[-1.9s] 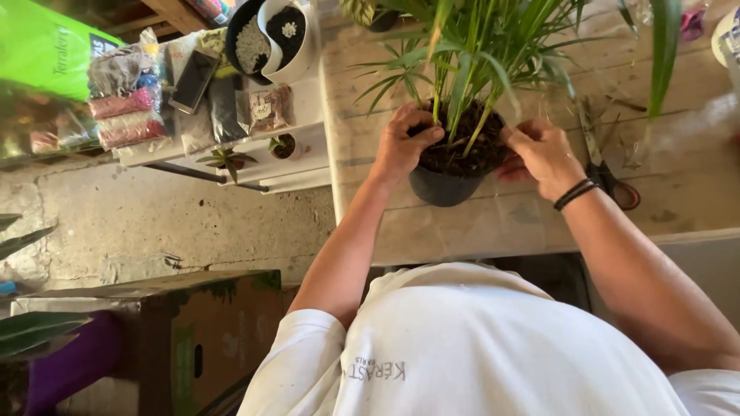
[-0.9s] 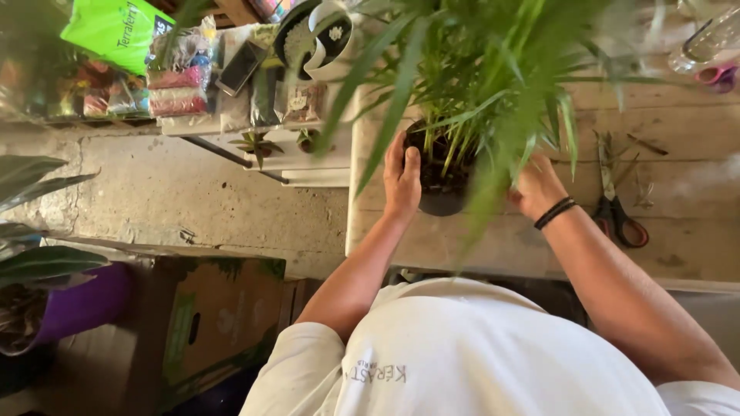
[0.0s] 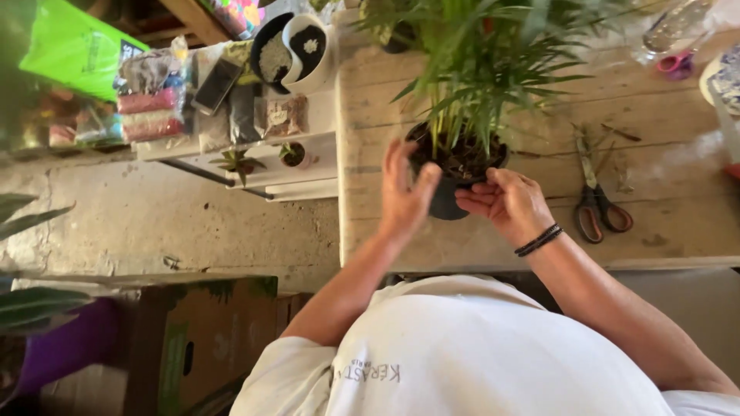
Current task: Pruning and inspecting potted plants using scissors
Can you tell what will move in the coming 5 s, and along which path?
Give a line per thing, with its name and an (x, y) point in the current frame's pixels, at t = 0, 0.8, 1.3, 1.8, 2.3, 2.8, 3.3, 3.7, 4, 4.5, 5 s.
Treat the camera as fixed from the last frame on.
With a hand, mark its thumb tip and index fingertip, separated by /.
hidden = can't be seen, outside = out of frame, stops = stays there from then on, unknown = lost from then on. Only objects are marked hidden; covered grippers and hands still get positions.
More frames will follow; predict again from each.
palm plant in black pot: (459, 133) (440, 136) (424, 141) (441, 143) (449, 140) (436, 141) (434, 141) (437, 140) stops
left hand: (437, 163)/(414, 139) (438, 187)/(394, 137) (409, 184)/(365, 144) (438, 183)/(407, 135) (447, 172)/(416, 139) (442, 173)/(417, 142) (442, 174)/(415, 140) (443, 175)/(415, 140) (442, 173)/(416, 140) (442, 172)/(415, 138) (435, 171)/(418, 144)
right hand: (487, 170)/(486, 183) (461, 174)/(453, 192) (463, 155)/(463, 164) (472, 167)/(477, 181) (483, 160)/(493, 176) (456, 124)/(452, 115) (463, 132)/(462, 132) (471, 132)/(468, 133) (469, 140)/(468, 138) (469, 142)/(480, 147) (527, 134)/(524, 133)

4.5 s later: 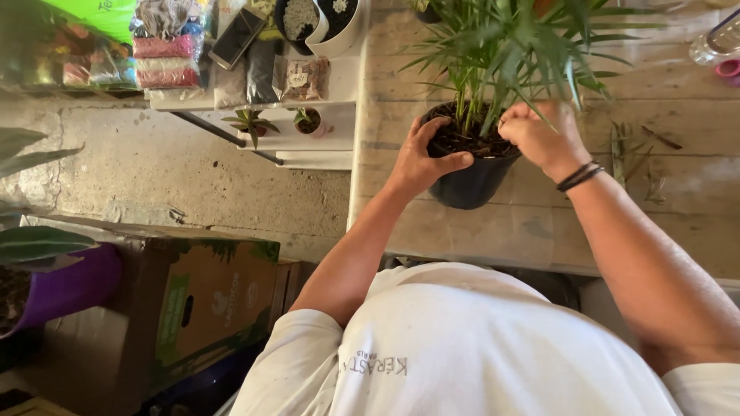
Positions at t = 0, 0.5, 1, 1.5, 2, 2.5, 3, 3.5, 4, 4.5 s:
palm plant in black pot: (474, 119) (477, 118) (490, 116) (480, 120) (475, 119) (477, 119) (469, 115) (463, 112) stops
scissors with black and red handles: (619, 171) (619, 171) (619, 171) (615, 188) (590, 187) (590, 192) (586, 195) (517, 182) (505, 172) (496, 172)
left hand: (474, 154)/(448, 114) (467, 153)/(449, 121) (475, 149)/(449, 117) (471, 150)/(450, 118) (466, 148)/(445, 114) (468, 147)/(447, 114) (463, 142)/(442, 112) (462, 139)/(440, 110) stops
right hand: (506, 125)/(517, 132) (572, 124)/(569, 122) (623, 236)/(627, 229) (616, 234)/(635, 218) (631, 220)/(629, 212) (584, 224)/(600, 221) (598, 230)/(588, 224) (528, 223)/(526, 202) (514, 216)/(513, 193) (504, 216)/(498, 205)

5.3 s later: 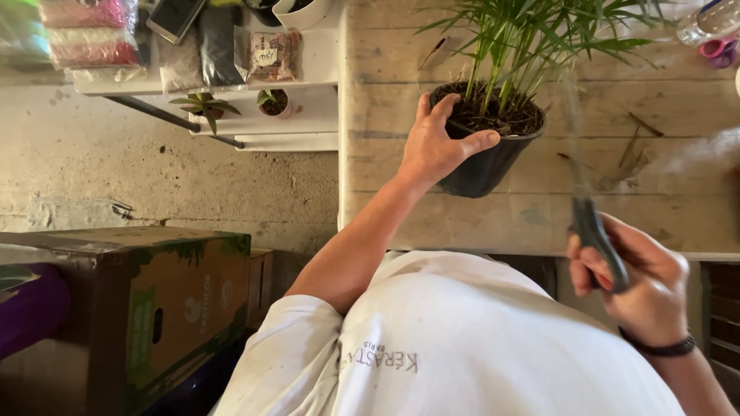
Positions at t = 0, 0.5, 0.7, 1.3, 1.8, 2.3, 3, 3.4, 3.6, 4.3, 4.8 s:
palm plant in black pot: (490, 102) (485, 106) (485, 106) (505, 109) (510, 110) (508, 111) (506, 110) (510, 108) (516, 106) (513, 106) (484, 114)
scissors with black and red handles: (583, 200) (567, 194) (553, 199) (559, 203) (588, 194) (590, 181) (565, 182) (719, 200) (703, 175) (571, 147) (562, 145)
left hand: (497, 135)/(456, 96) (496, 140)/(453, 101) (494, 147)/(453, 115) (503, 148)/(482, 119) (510, 156)/(488, 125) (511, 158)/(488, 132) (510, 158)/(487, 128) (508, 155)/(487, 128) (508, 156)/(491, 126) (478, 152)/(459, 110) (458, 160)/(432, 141)
right hand: (583, 256)/(584, 212) (608, 236)/(594, 205) (586, 247)/(581, 212) (577, 253)/(573, 223) (620, 244)/(613, 205) (626, 226)/(621, 189) (594, 220)/(590, 192) (698, 247)/(677, 220) (697, 204)/(680, 173) (550, 143)/(549, 145) (536, 154)/(536, 150)

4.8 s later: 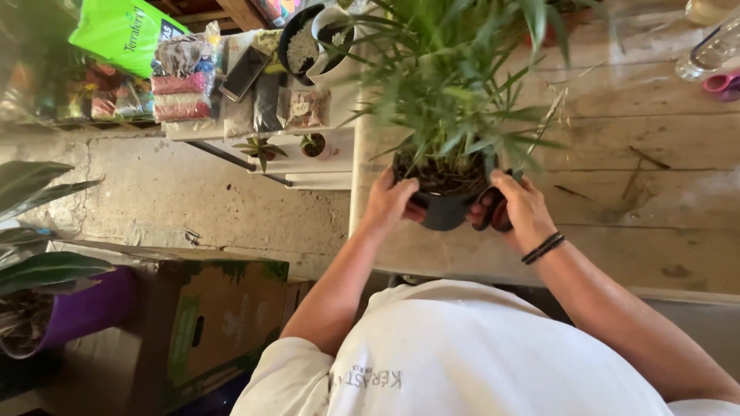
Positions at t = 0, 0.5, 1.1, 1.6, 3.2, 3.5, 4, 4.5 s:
palm plant in black pot: (446, 144) (422, 145) (405, 155) (411, 140) (380, 145) (380, 145) (380, 145) (412, 135)
scissors with black and red handles: (516, 170) (493, 163) (472, 175) (481, 173) (460, 135) (465, 137) (483, 136) (507, 173)
left hand: (418, 181)/(405, 168) (382, 171)/(383, 166) (384, 203)/(374, 186) (376, 189)/(374, 178) (347, 117)/(359, 114) (341, 125)/(348, 139) (314, 134)/(311, 111) (373, 169)/(375, 155)
right hand: (486, 176)/(497, 175) (464, 173)/(474, 174) (443, 177)/(451, 182) (440, 181)/(455, 181) (449, 105)/(458, 98) (450, 109)/(464, 96) (475, 111)/(486, 129) (499, 164)/(505, 166)

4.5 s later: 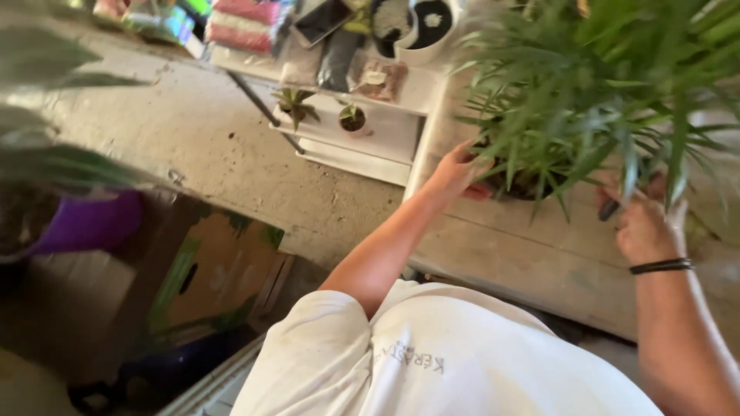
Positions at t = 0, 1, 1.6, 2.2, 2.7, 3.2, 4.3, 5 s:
palm plant in black pot: (532, 136) (522, 133) (467, 60) (378, 21) outside outside outside (508, 31)
scissors with black and red handles: (615, 199) (596, 259) (606, 239) hidden hidden hidden (606, 252) (606, 252)
striped-leaf calathea in dark pot with white label: hidden hidden (536, 27) (536, 27) (526, 22) (523, 107) (527, 221) (539, 179)
left hand: (487, 159)/(482, 145) (476, 152)/(472, 145) (437, 132)/(438, 131) (361, 89)/(358, 88) (318, 49)/(313, 45) outside (470, 7)/outside (457, 136)/(461, 130)
right hand: (610, 188)/(616, 192) (590, 264)/(604, 265) (616, 238)/(630, 254) (541, 86)/(535, 98) (554, 29)/(538, 31) (545, 126)/(544, 122) (567, 241)/(559, 242) (560, 209)/(564, 222)

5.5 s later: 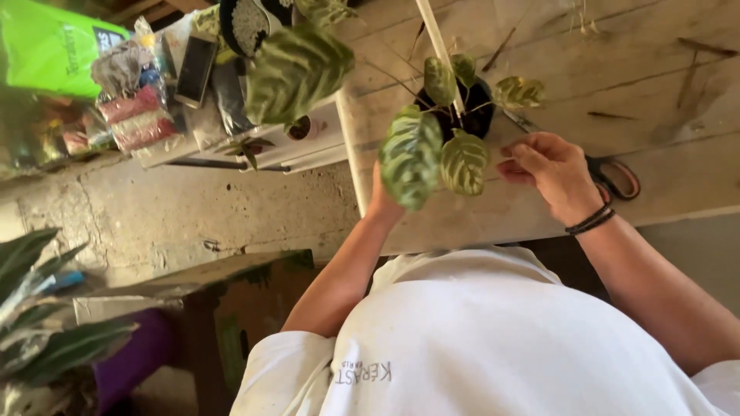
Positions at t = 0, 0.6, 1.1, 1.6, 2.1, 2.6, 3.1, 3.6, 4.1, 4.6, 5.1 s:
striped-leaf calathea in dark pot with white label: (454, 112) (477, 111) (467, 142) (482, 124) (506, 130) (490, 126) (494, 121) (489, 123) (488, 122) (491, 121) (480, 126)
left hand: (443, 172)/(426, 133) (470, 172)/(441, 101) (440, 215)/(412, 116) (475, 177)/(434, 114) (508, 172)/(472, 138) (494, 173)/(445, 122) (489, 172)/(443, 123) stops
right hand: (514, 149)/(514, 149) (529, 136)/(514, 128) (473, 189)/(471, 157) (573, 192)/(571, 177) (526, 138)/(517, 125) (521, 129)/(508, 143) (632, 117)/(635, 122) (484, 108)/(492, 107) (496, 107)/(493, 120) (662, 107)/(664, 82) (488, 122)/(483, 109)

